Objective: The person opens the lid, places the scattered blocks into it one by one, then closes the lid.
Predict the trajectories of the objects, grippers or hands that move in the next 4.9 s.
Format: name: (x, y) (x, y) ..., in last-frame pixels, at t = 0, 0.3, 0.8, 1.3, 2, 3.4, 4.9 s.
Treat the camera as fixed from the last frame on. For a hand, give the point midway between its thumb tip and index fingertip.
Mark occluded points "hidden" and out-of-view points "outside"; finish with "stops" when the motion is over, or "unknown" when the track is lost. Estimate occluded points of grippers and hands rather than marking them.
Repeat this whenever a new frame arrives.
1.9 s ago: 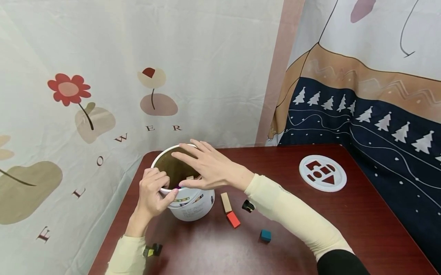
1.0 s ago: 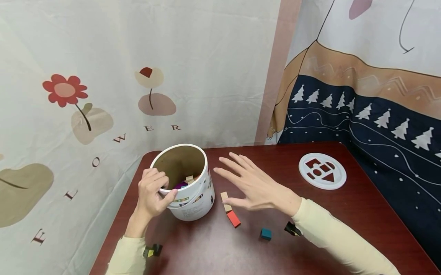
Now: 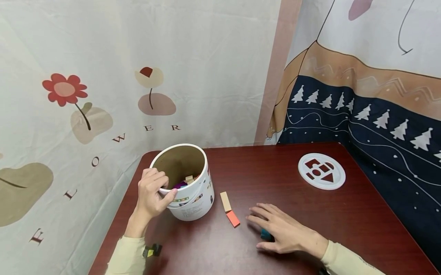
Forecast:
teal cube block: (265, 235) (266, 237) (266, 237) (265, 234) (259, 215) (218, 165) (186, 181)
right hand: (246, 233) (250, 239) (257, 241) (258, 237) (250, 218) (207, 169) (164, 161)

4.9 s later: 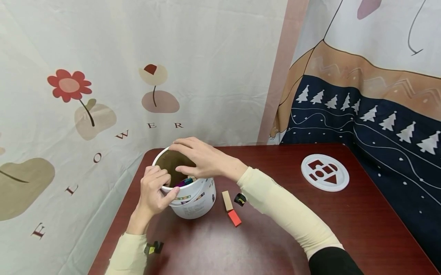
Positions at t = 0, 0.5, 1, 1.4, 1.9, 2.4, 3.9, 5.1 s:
red rectangular block: (235, 218) (235, 218) (235, 218) (235, 218) (235, 218) (235, 218) (237, 219) (235, 188)
right hand: (167, 159) (166, 160) (174, 162) (194, 171) (215, 189) (220, 213) (233, 221) (228, 190)

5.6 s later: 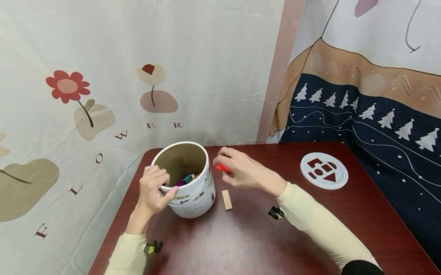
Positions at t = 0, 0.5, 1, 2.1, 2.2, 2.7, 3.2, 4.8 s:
red rectangular block: (224, 168) (201, 159) (186, 159) hidden hidden hidden hidden hidden
right hand: (214, 170) (191, 162) (177, 160) (164, 162) (164, 162) (176, 162) (204, 167) (216, 206)

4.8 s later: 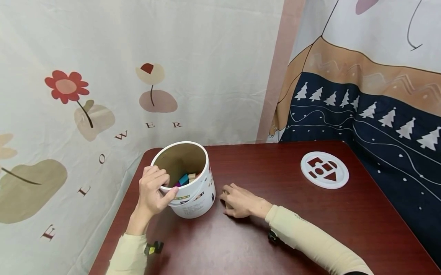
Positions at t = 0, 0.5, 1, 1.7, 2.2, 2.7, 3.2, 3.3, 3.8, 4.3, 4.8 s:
long natural wood block: (227, 204) (229, 204) (232, 200) (234, 175) (223, 158) (199, 153) (185, 155) (184, 155) (185, 180) stops
right hand: (217, 206) (220, 208) (221, 203) (222, 177) (211, 160) (186, 155) (172, 156) (171, 157) (166, 160) (165, 163) (184, 160)

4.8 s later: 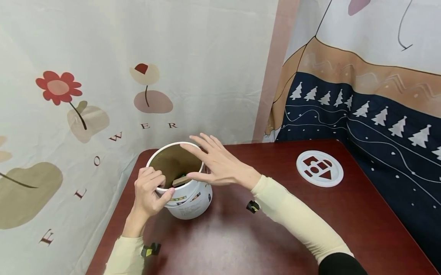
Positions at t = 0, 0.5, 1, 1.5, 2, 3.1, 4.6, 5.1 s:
white shape-sorter lid: (320, 168) (320, 168) (320, 168) (320, 168) (319, 169) (304, 158) (184, 158) (174, 166)
left hand: (158, 189) (158, 189) (158, 189) (158, 189) (157, 189) (158, 189) (152, 168) (155, 166)
right hand: (179, 161) (226, 165) (274, 174) (304, 179) (310, 185) (297, 173) (192, 171) (186, 176)

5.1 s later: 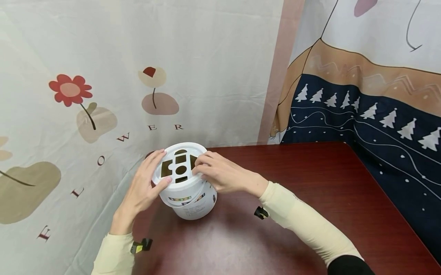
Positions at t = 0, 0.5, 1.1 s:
right hand: (192, 177) (187, 162) unknown

